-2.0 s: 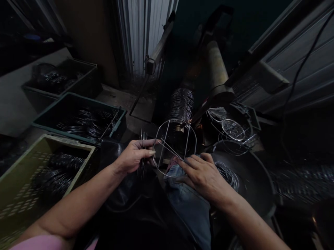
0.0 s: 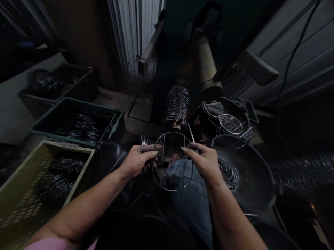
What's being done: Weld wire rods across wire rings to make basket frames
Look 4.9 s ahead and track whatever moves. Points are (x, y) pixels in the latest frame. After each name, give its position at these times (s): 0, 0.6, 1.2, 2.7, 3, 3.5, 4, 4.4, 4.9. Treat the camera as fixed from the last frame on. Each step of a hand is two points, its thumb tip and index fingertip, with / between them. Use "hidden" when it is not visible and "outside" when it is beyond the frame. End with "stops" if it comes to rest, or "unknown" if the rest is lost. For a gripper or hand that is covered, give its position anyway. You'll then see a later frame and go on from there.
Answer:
wire ring with crossbars: (173, 161) (178, 145) (179, 152) hidden hidden hidden hidden hidden hidden
wire ring: hidden hidden hidden hidden hidden (165, 173) (183, 170) (180, 163) (186, 159)
bunch of wire rings: (144, 151) (147, 141) (155, 134) (138, 169) (135, 176) (135, 178) (150, 171) (147, 169) (153, 159)
pair of straight wire rods: (192, 135) (195, 125) (201, 134) hidden (166, 150) (189, 153) (208, 160) (178, 169) (171, 153)
left hand: (159, 152)/(160, 147) (162, 135)/(163, 131) (173, 140)/(171, 133) (129, 144)/(144, 139) (127, 149)/(145, 142) (142, 165)/(148, 147) (163, 176)/(166, 167) (164, 168)/(165, 158) (169, 164)/(172, 155)
right hand: (183, 147)/(186, 146) (185, 129)/(186, 129) (199, 140)/(199, 141) unknown

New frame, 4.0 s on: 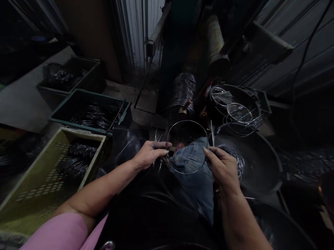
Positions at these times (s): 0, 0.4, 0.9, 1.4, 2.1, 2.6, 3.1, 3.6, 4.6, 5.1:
wire ring: (187, 147) (185, 140) (191, 136) (198, 126) (194, 126) (173, 133) (177, 126) (179, 123) (173, 141) (182, 129)
bunch of wire rings: (158, 148) (154, 145) (160, 136) (166, 132) (161, 133) (143, 134) (146, 129) (149, 129) (143, 132) (153, 122)
pair of straight wire rods: (212, 138) (183, 145) (177, 132) (182, 122) hidden hidden hidden hidden hidden hidden
left hand: (170, 151)/(171, 145) (170, 144)/(171, 137) (175, 139)/(177, 133) (181, 130)/(183, 124) (175, 130)/(178, 125) (157, 135)/(159, 130) (161, 127)/(163, 123) (164, 123)/(166, 119) (158, 135)/(161, 130) (168, 122)/(169, 119)
right hand: (205, 151)/(205, 148) (177, 171)/(175, 158) (178, 156)/(172, 144) (183, 145)/(179, 134) (187, 155)/(182, 138) (179, 157)/(174, 146) (185, 148)/(179, 139) (188, 144)/(182, 135) (186, 128)/(186, 136) (190, 117)/(192, 123)

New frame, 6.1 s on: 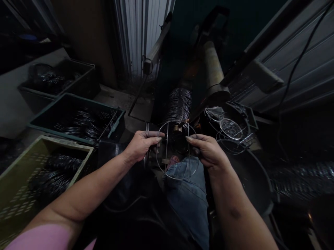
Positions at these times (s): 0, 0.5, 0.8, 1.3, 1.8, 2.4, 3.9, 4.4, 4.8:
wire ring: (178, 150) (177, 149) (180, 157) (192, 151) hidden hidden hidden hidden hidden
wire ring: hidden hidden hidden hidden hidden (165, 169) (189, 208) (182, 205) (180, 202)
bunch of wire rings: (147, 141) (150, 137) (157, 134) (169, 128) (144, 159) (138, 175) (174, 181) (166, 180) (165, 179)
left hand: (163, 138)/(164, 135) (169, 136)/(168, 131) (177, 144)/(175, 137) (190, 136)/(188, 131) (142, 137)/(148, 131) (148, 165)/(149, 145) (176, 203)/(179, 192) (170, 202)/(172, 189) (170, 200)/(170, 186)
right hand: (187, 138)/(190, 141) (186, 138)/(189, 142) (190, 148)/(194, 152) (203, 141)/(206, 145) unknown

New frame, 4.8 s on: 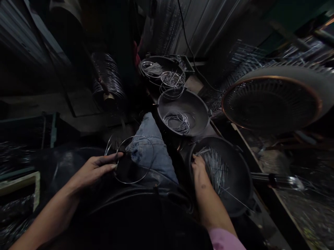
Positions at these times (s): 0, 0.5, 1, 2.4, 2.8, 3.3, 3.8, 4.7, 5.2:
wire ring: (134, 159) (131, 146) (111, 137) (111, 108) (109, 107) (96, 127) (96, 130) (91, 115) (92, 116)
bunch of wire rings: (110, 151) (107, 149) (81, 158) (82, 128) (80, 127) (60, 149) (54, 149) (53, 138) (56, 143)
bundle of straight wire rods: (209, 152) (208, 132) (141, 137) (97, 114) (95, 114) (99, 121) (101, 128) (95, 114) (94, 113)
left hand: (119, 163)/(122, 153) (116, 154)/(118, 144) (95, 149)/(99, 137) (94, 119)/(101, 110) (93, 120)/(100, 108) (75, 138)/(82, 128) (66, 143)/(76, 130) (66, 125)/(75, 116) (69, 127)/(77, 117)

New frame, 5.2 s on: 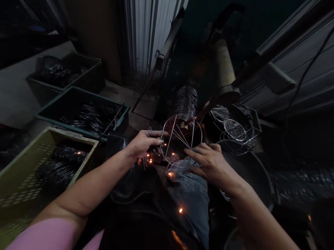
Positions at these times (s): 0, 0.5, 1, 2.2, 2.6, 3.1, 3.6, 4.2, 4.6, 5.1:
wire ring: (181, 141) (181, 142) (182, 141) (171, 160) (180, 158) (188, 146) (186, 143) (199, 148) (201, 148) (199, 145)
bunch of wire rings: (147, 146) (148, 143) (150, 142) (141, 152) (152, 147) (158, 140) (158, 137) (176, 132) (173, 135) (151, 161)
bundle of straight wire rods: (182, 138) (182, 139) (184, 138) (189, 143) (202, 141) (208, 134) (207, 143) (224, 153) (224, 155) (219, 148)
left hand: (164, 142)/(168, 134) (165, 143)/(168, 135) (166, 140)/(169, 133) (154, 154)/(159, 147) (167, 148)/(168, 143) (175, 134)/(176, 131) (173, 130)/(174, 126) (196, 137)/(194, 130) (193, 132)/(186, 121) (150, 142)/(151, 135)
right hand: (186, 165)/(184, 152) (185, 168)/(183, 154) (188, 168)/(185, 152) (184, 150)/(184, 159) (190, 146)/(190, 152) (196, 131)/(198, 135) (201, 131)/(199, 135) (219, 144)/(217, 146) (220, 143)/(219, 145) (215, 143)/(216, 144)

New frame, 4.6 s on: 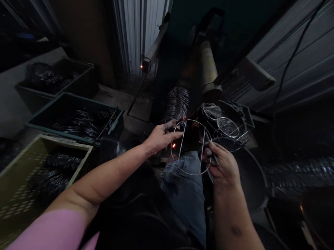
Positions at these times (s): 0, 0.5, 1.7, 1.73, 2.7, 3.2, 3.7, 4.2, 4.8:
wire ring: hidden hidden (155, 172) (159, 176) (176, 161) (186, 155) (190, 149) (191, 146) (173, 151)
bunch of wire rings: (164, 136) (143, 164) (129, 164) (130, 165) (144, 169) (151, 155) (157, 153) (159, 149) (142, 155)
bundle of straight wire rods: (213, 153) (209, 146) (181, 152) (184, 152) (172, 157) (169, 148) (172, 143) (175, 139) (178, 149)
left hand: (182, 133)/(176, 122) (140, 144)/(143, 137) (140, 157)/(144, 146) (143, 161)/(147, 150) (162, 165)/(163, 156) (169, 160)/(172, 152) (173, 154)/(176, 147) (177, 147)/(180, 141) (157, 154)/(159, 147)
right hand: (208, 142)/(208, 143) (204, 142)/(206, 143) (175, 167)/(173, 164) (179, 168)/(176, 164) (165, 191)/(167, 167) (171, 178)/(167, 159) (175, 171)/(170, 155) (179, 164)/(173, 150) (178, 182)/(172, 163)

